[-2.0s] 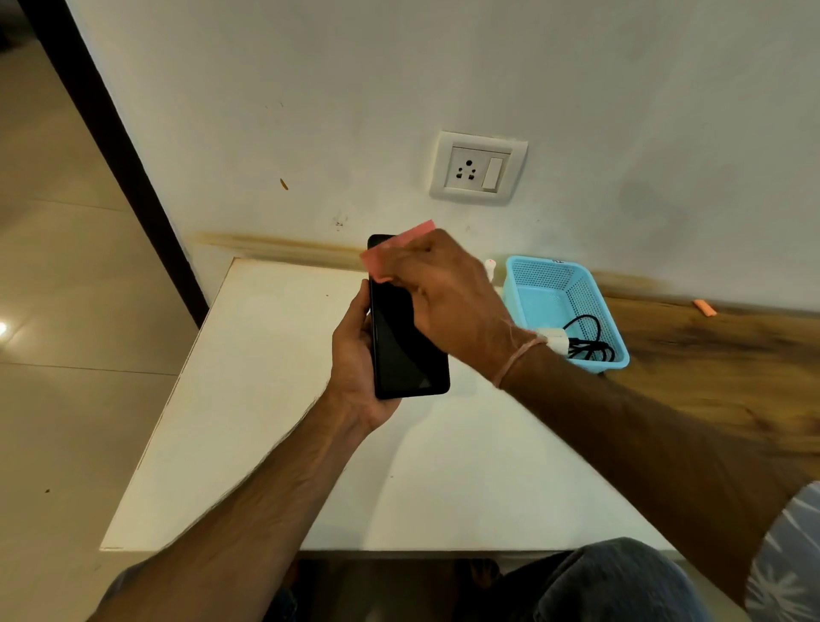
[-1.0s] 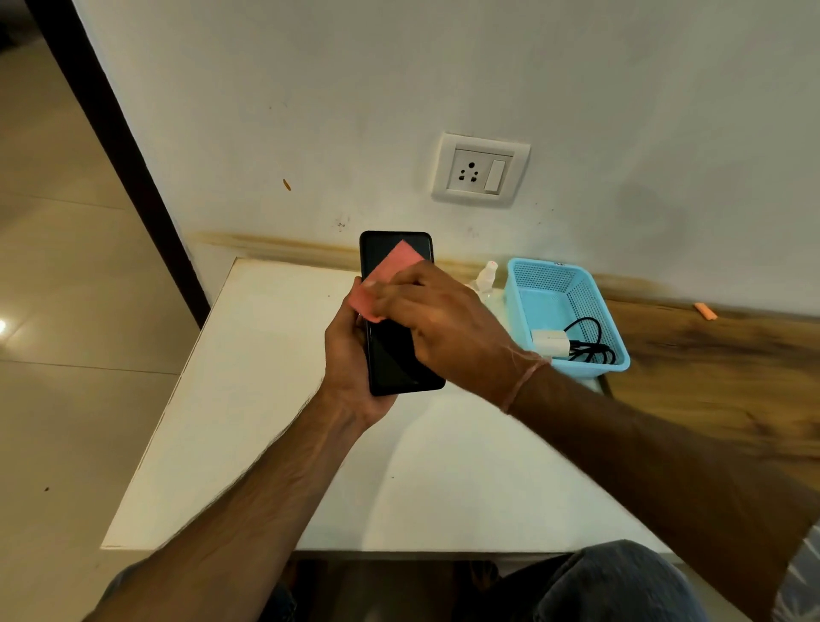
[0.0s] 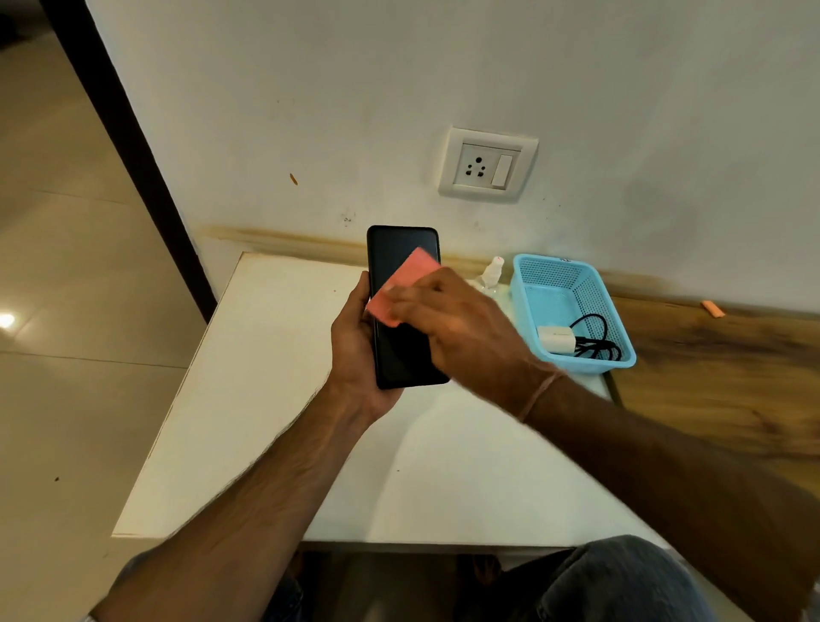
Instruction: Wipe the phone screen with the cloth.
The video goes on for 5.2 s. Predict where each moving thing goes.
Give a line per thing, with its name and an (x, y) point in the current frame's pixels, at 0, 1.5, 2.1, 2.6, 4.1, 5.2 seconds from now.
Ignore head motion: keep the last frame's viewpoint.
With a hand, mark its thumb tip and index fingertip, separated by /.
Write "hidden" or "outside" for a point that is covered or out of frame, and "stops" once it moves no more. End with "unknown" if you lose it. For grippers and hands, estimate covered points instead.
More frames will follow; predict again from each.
pink cleaning cloth: (402, 283) (399, 313) (431, 239) (431, 289) (406, 366) (419, 280)
right hand: (433, 308)/(404, 296) (415, 337)/(402, 324) (437, 249)/(429, 238) (426, 302)/(421, 294) (411, 395)/(400, 385) (429, 289)/(418, 280)

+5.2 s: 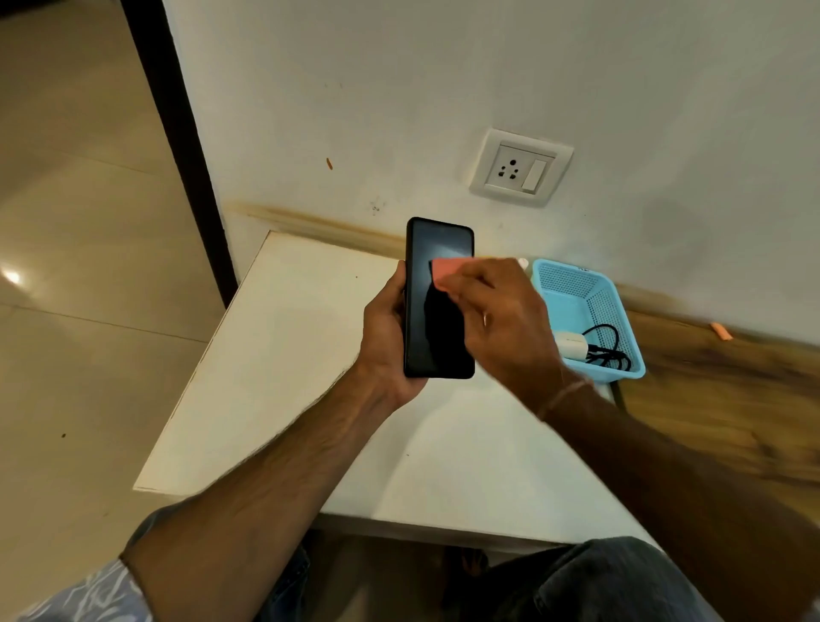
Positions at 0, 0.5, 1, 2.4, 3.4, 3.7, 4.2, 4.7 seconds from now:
black smartphone: (439, 299) (436, 299) (430, 302) (423, 308) (425, 320) (427, 286) (425, 320) (427, 299)
pink cleaning cloth: (452, 272) (451, 251) (465, 233) (452, 261) (440, 237) (437, 323) (445, 242) (440, 371)
left hand: (413, 270)/(454, 280) (410, 266)/(453, 278) (407, 271)/(447, 270) (408, 277)/(446, 272) (402, 277)/(443, 272) (396, 278)/(448, 288) (405, 279)/(442, 273) (399, 274)/(451, 293)
right hand: (461, 281)/(450, 271) (446, 273)/(441, 243) (425, 269)/(444, 219) (408, 289)/(422, 241) (391, 257)/(408, 214) (392, 370)/(407, 309) (397, 263)/(414, 220) (397, 431)/(410, 360)

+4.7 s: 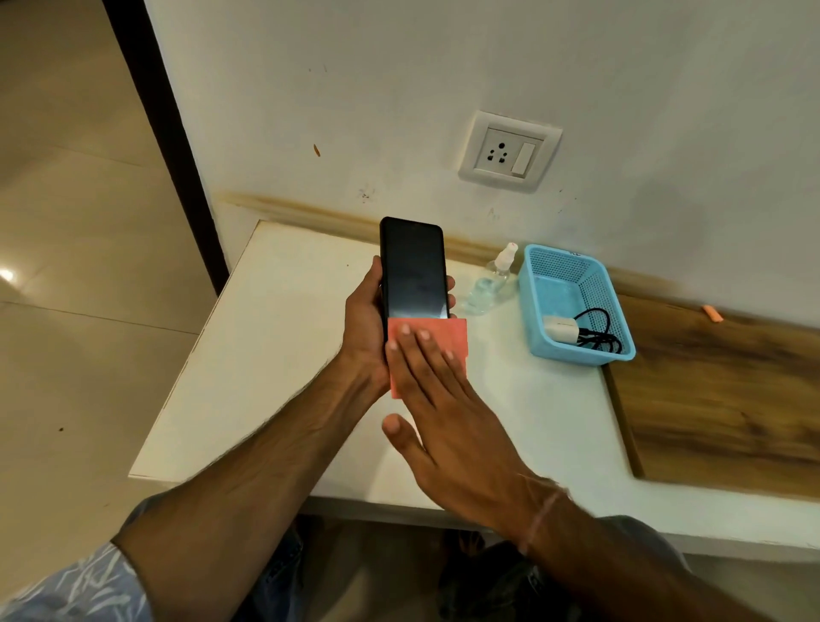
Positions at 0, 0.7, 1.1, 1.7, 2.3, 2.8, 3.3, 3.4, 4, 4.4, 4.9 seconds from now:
black smartphone: (416, 285) (415, 278) (405, 278) (409, 273) (421, 308) (414, 287) (416, 292) (419, 296) (421, 323) (440, 304) (458, 295)
pink cleaning cloth: (428, 354) (423, 270) (444, 308) (412, 320) (444, 229) (439, 344) (501, 323) (490, 343) (465, 371) (495, 366) (525, 358)
left hand: (387, 260)/(440, 278) (396, 264)/(430, 264) (381, 253)/(430, 261) (379, 256)/(435, 271) (402, 269)/(437, 262) (384, 261)/(439, 272) (381, 264)/(420, 274) (382, 266)/(418, 279) (392, 293)/(403, 302) (402, 275)/(420, 278) (416, 266)/(427, 269)
right hand: (386, 414)/(398, 344) (375, 316)/(391, 260) (411, 335)/(423, 277) (374, 381)/(385, 315) (395, 259)/(413, 215) (445, 379)/(420, 339) (492, 282)/(485, 293) (467, 298)/(463, 306) (446, 333)/(447, 330) (469, 319)/(466, 315) (498, 317)/(484, 310)

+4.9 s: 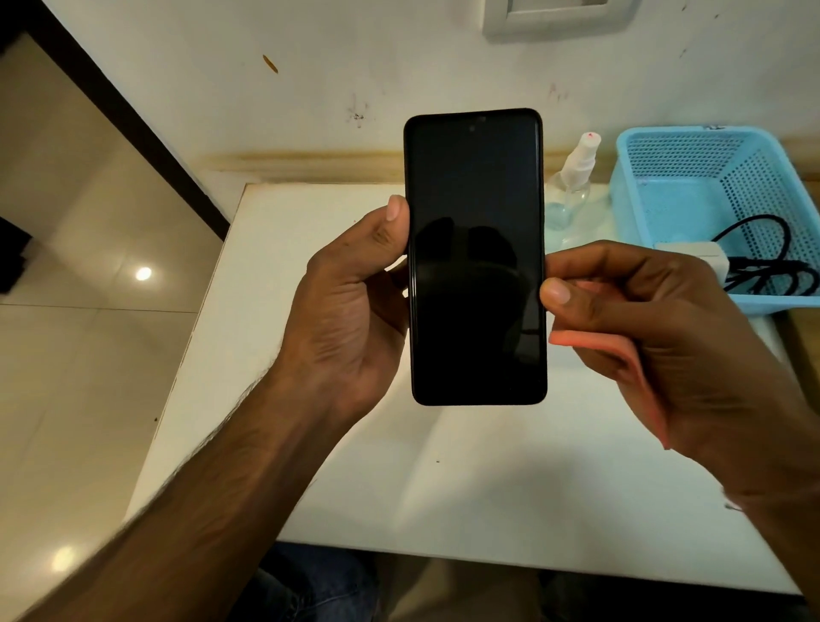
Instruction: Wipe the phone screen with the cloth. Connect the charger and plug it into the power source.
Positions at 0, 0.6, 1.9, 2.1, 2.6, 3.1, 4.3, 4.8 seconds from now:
black smartphone: (477, 258) (460, 263) (451, 304) (455, 311) stops
pink cleaning cloth: (624, 365) (587, 356) (517, 361) (517, 353) (557, 293) (564, 303) stops
white charger adapter: (694, 260) (694, 260) (694, 260) (694, 260) (694, 260) hidden (746, 201) outside
black charging cable: (766, 263) (766, 263) (766, 263) (766, 263) (766, 263) (766, 263) (780, 241) (802, 205)
left hand: (402, 216)/(430, 215) (402, 222)/(427, 223) (382, 249)/(425, 274) (409, 256)/(413, 275) (544, 293)/(520, 273) (548, 299)/(530, 268) (749, 251)/(758, 175) outside
right hand: (560, 290)/(536, 272) (523, 285)/(513, 271) (485, 303)/(493, 292) (503, 284)/(503, 288) (591, 239)/(589, 231) (672, 222)/(677, 195) (808, 204)/(774, 198) outside

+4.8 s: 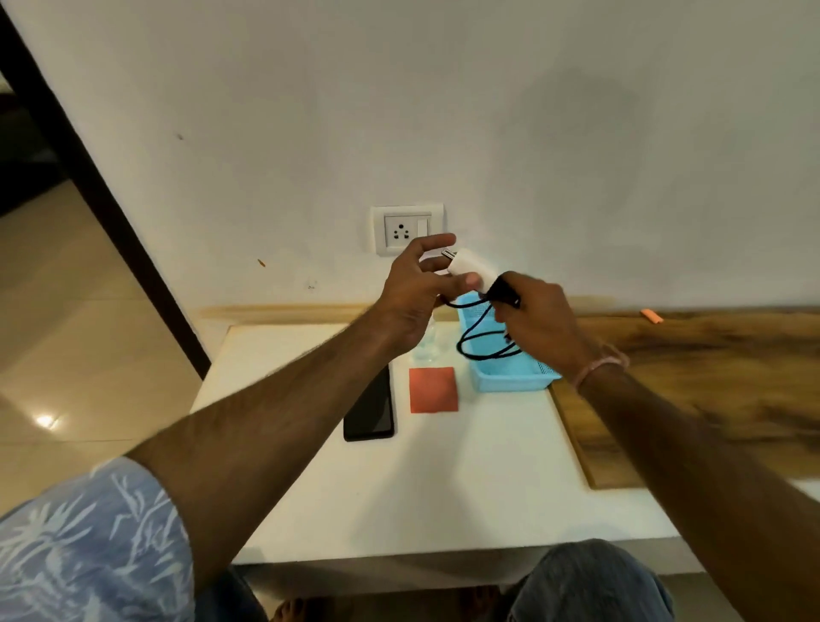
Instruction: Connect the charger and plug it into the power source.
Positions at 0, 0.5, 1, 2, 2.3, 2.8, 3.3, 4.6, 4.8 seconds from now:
white charger adapter: (473, 271) (430, 364) (465, 312) (569, 268) (504, 296) (412, 265) (401, 253) (399, 245) (399, 245)
black charging cable: (487, 330) (426, 429) (425, 436) (440, 453) (423, 463) (416, 449) (414, 432) (402, 434) (402, 434)
left hand: (472, 291)/(452, 248) (426, 386)/(416, 341) (444, 388)/(433, 352) (368, 404)/(369, 404) (345, 406)/(342, 408) (393, 271)/(391, 270) (394, 260)/(382, 251) (343, 372)/(377, 355) (334, 406)/(391, 384)
right hand: (491, 299)/(485, 294) (422, 394)/(443, 361) (446, 325)/(448, 321) (539, 279)/(547, 281) (508, 283)/(496, 298) (411, 260)/(410, 266) (399, 250)/(409, 251) (374, 331)/(380, 328) (384, 420)/(392, 407)

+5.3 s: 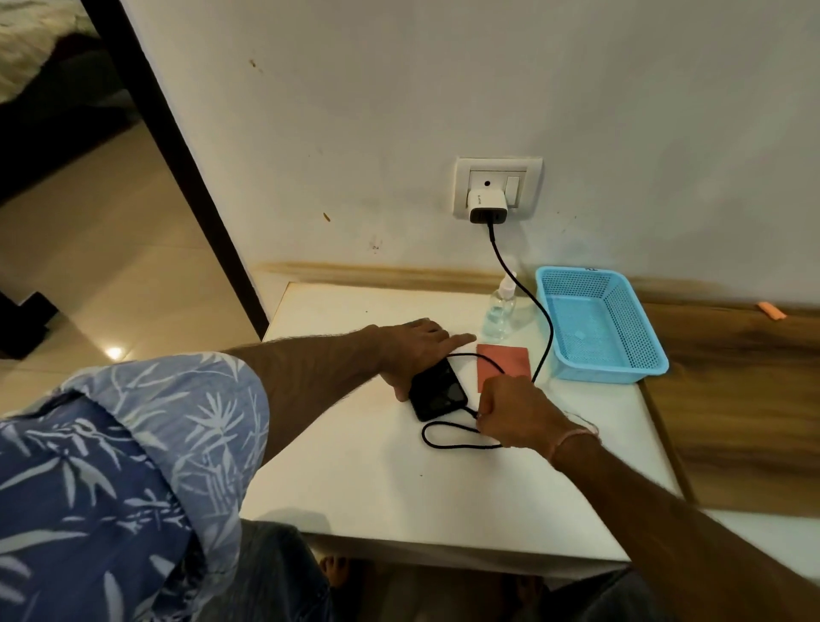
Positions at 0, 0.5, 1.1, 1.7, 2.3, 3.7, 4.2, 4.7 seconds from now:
black smartphone: (430, 381) (379, 379) (380, 320) (381, 320) (389, 319) (376, 306) (374, 299) (374, 298)
black charging cable: (493, 413) (507, 415) (504, 411) (492, 419) (496, 416) (482, 408) (478, 394) (475, 387)
left hand: (400, 399)/(468, 333) (390, 404)/(377, 361) (409, 348)/(379, 295) (406, 351)/(380, 292) (403, 352)/(385, 296) (315, 299)/(331, 287) (354, 318)/(344, 294) (350, 318)/(338, 291)
right hand: (480, 419)/(483, 410) (503, 339)/(516, 346) (434, 286)/(432, 285) (432, 296)/(429, 297) (458, 311)/(456, 307) (407, 344)/(420, 292) (402, 326)/(413, 298) (401, 324)/(413, 287)

